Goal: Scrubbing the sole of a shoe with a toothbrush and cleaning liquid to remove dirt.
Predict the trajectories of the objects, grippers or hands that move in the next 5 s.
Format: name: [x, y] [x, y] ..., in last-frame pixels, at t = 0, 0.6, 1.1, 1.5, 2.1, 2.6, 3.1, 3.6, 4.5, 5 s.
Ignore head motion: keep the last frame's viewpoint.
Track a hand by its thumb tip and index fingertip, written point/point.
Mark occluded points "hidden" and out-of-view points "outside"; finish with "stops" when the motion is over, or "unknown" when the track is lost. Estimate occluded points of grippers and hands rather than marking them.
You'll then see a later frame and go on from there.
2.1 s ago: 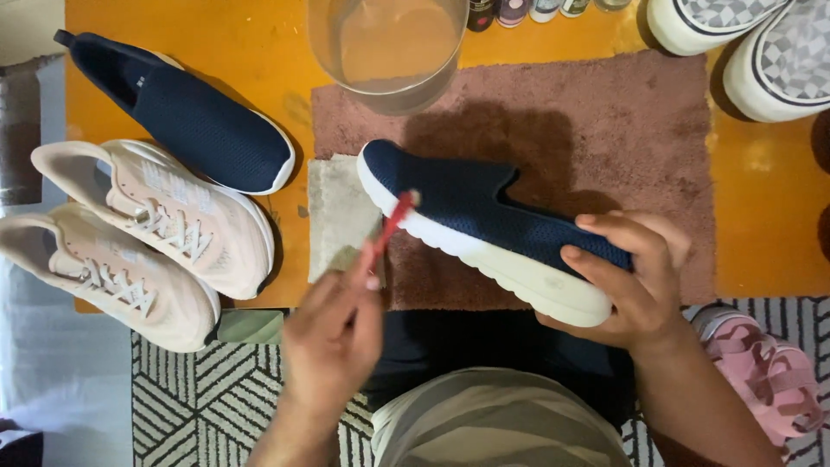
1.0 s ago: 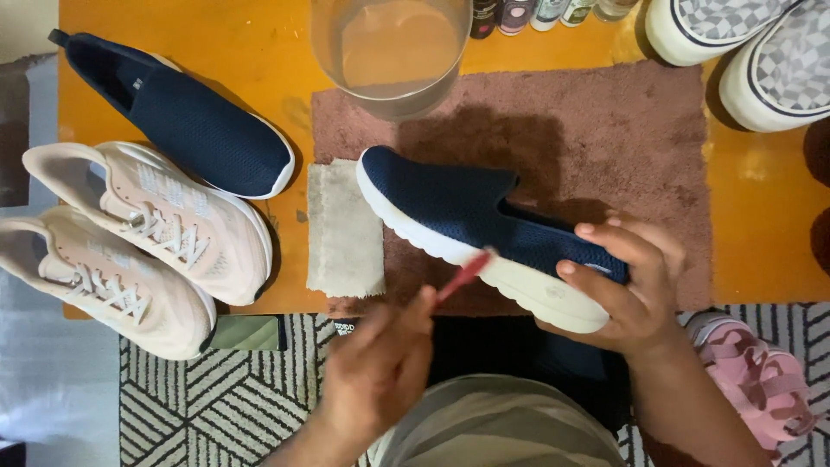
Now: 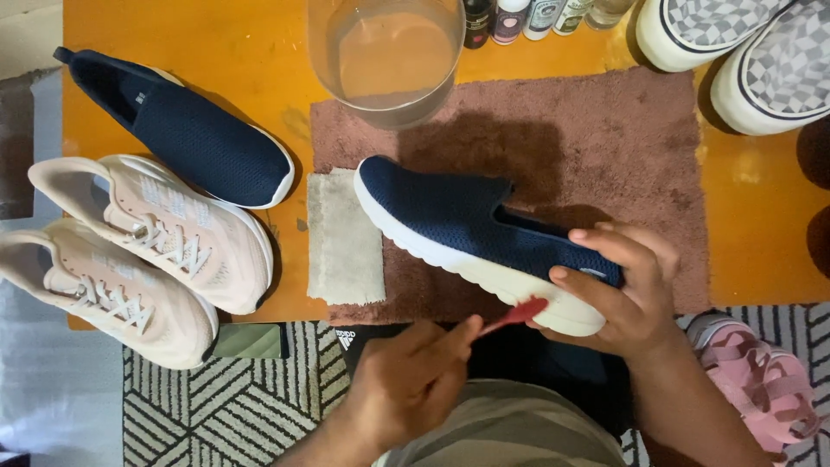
navy slip-on shoe with white sole: [485, 245] [485, 243] [485, 247] [484, 243] [483, 243] [483, 242] [482, 242] [485, 238] [477, 201] [484, 191]
red toothbrush: [499, 323] [512, 317] [549, 336] [544, 340] [511, 326] [477, 304] [516, 308] [518, 305] [397, 237] [344, 181]
left hand: [462, 354]/[476, 321] [465, 346]/[486, 313] [490, 360]/[518, 330] [491, 363]/[514, 330] [468, 342]/[487, 315] [434, 330]/[452, 300] [462, 332]/[489, 299] [465, 323]/[491, 296] [367, 274]/[372, 243] [333, 222]/[333, 187]
right hand: [528, 323]/[558, 273] [533, 328]/[554, 269] [552, 332]/[552, 274] [559, 335]/[552, 269] [542, 318]/[553, 271] [528, 323]/[553, 267] [535, 324]/[552, 267] [542, 327]/[556, 264] [484, 257]/[481, 184] [486, 240]/[470, 178]

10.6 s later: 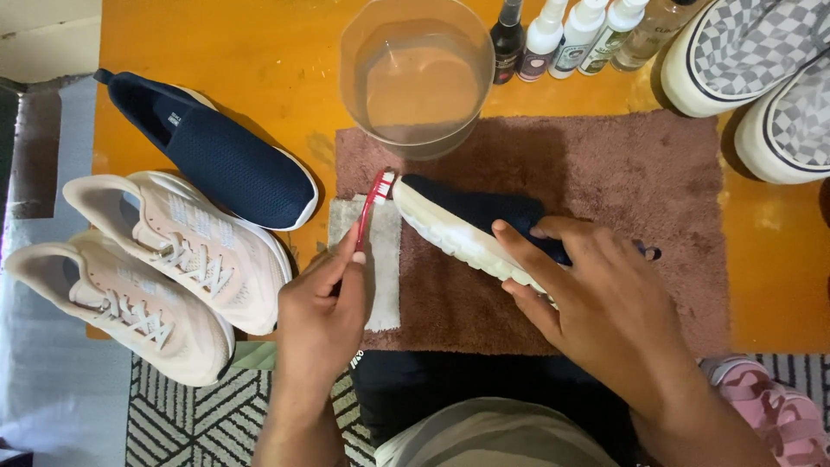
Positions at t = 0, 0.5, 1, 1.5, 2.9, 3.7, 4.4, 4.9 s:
red toothbrush: [367, 214] [374, 215] [373, 221] [367, 220] [390, 243] [384, 231] [395, 242] [385, 230]
left hand: [358, 269]/[356, 231] [367, 267]/[360, 224] [366, 259]/[370, 227] [358, 271]/[354, 223] [376, 300]/[374, 253] [372, 285]/[370, 241] [379, 298]/[379, 245] [376, 283]/[374, 245]

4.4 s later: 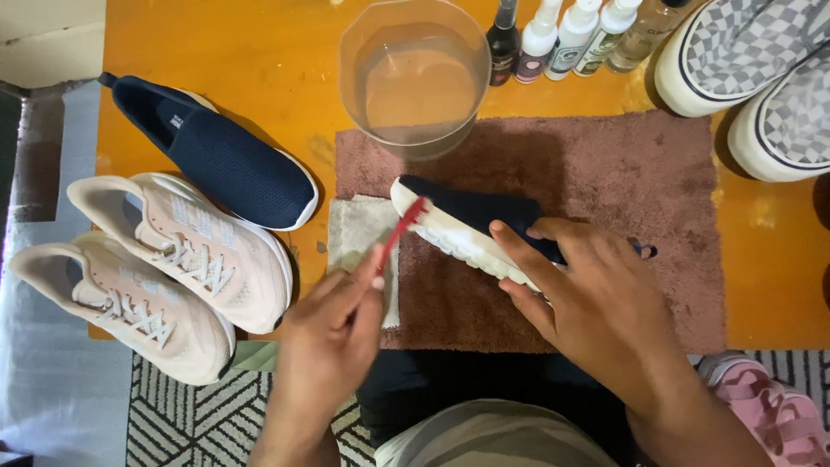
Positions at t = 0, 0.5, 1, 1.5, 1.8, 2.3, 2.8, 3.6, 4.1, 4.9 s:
red toothbrush: [393, 240] [383, 228] [407, 247] [397, 241] [398, 242] [422, 258] [400, 242] [401, 249] [404, 241] [516, 296]
left hand: [377, 295]/[377, 243] [374, 280]/[372, 243] [392, 297]/[393, 251] [385, 293]/[382, 248] [389, 297]/[385, 253] [403, 310]/[405, 266] [390, 296]/[389, 254] [387, 302]/[386, 256] [385, 293]/[388, 250] [484, 339]/[496, 303]
right hand: [506, 283]/[496, 228] [508, 283]/[497, 226] [507, 282]/[497, 227] [508, 284]/[498, 226] [507, 285]/[500, 223] [508, 285]/[504, 220] [508, 283]/[507, 219] [510, 282]/[513, 225] [553, 315]/[605, 261] [555, 310]/[607, 251]

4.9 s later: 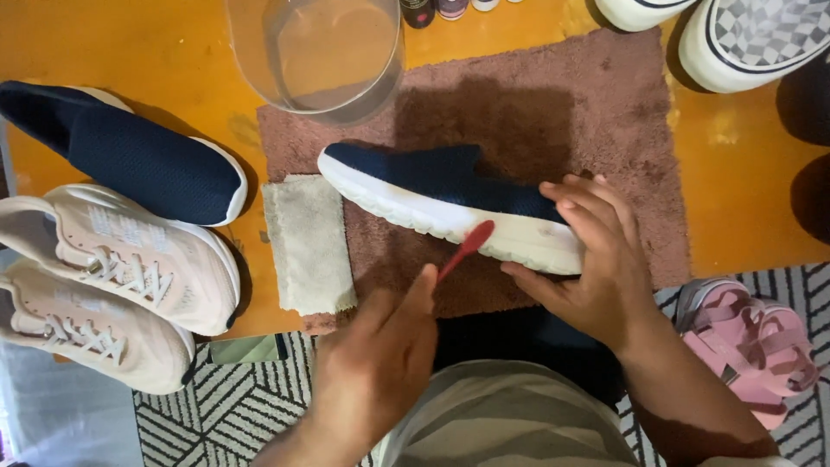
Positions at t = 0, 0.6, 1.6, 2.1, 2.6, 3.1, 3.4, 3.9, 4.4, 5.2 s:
navy slip-on shoe with white sole: [454, 205] [453, 205] [460, 204] [458, 202] [452, 206] [448, 209] [447, 197] [449, 193] [475, 226] [445, 217]
red toothbrush: [454, 261] [480, 267] [552, 287] [515, 250] [469, 268] [352, 262] [393, 263] [460, 271] [399, 263] [287, 207]
left hand: [426, 310]/[433, 272] [451, 317]/[460, 276] [504, 342]/[524, 287] [474, 295]/[486, 255] [434, 310]/[447, 272] [352, 295]/[341, 256] [389, 301]/[377, 262] [438, 305]/[437, 260] [393, 295]/[379, 256] [298, 271]/[277, 222]
right hand: [503, 268]/[548, 197] [503, 270]/[545, 191] [506, 271]/[635, 203] [505, 262]/[623, 195] [512, 278]/[547, 208] [503, 297]/[548, 233] [519, 282]/[555, 197] [496, 279]/[546, 176] [565, 267]/[593, 204] [481, 242]/[480, 182]

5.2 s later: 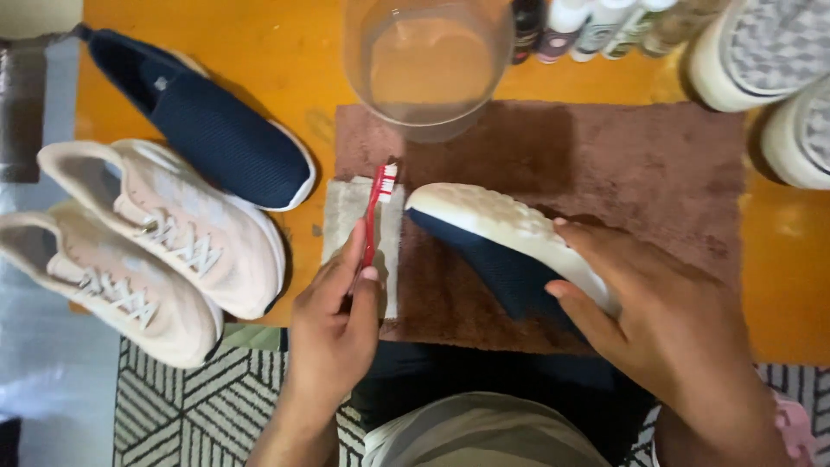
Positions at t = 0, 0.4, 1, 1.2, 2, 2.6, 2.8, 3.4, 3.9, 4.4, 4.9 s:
red toothbrush: [372, 211] [387, 221] [412, 240] [399, 224] [422, 235] [405, 230] [445, 249] [426, 237] [437, 244] [417, 233] [454, 251]
left hand: [368, 276]/[360, 224] [381, 278]/[380, 231] [401, 299]/[393, 253] [393, 283]/[388, 241] [411, 292]/[409, 253] [400, 285]/[391, 244] [429, 307]/[426, 266] [417, 296]/[410, 256] [423, 298]/[422, 262] [409, 289]/[402, 252] [440, 304]/[436, 263]

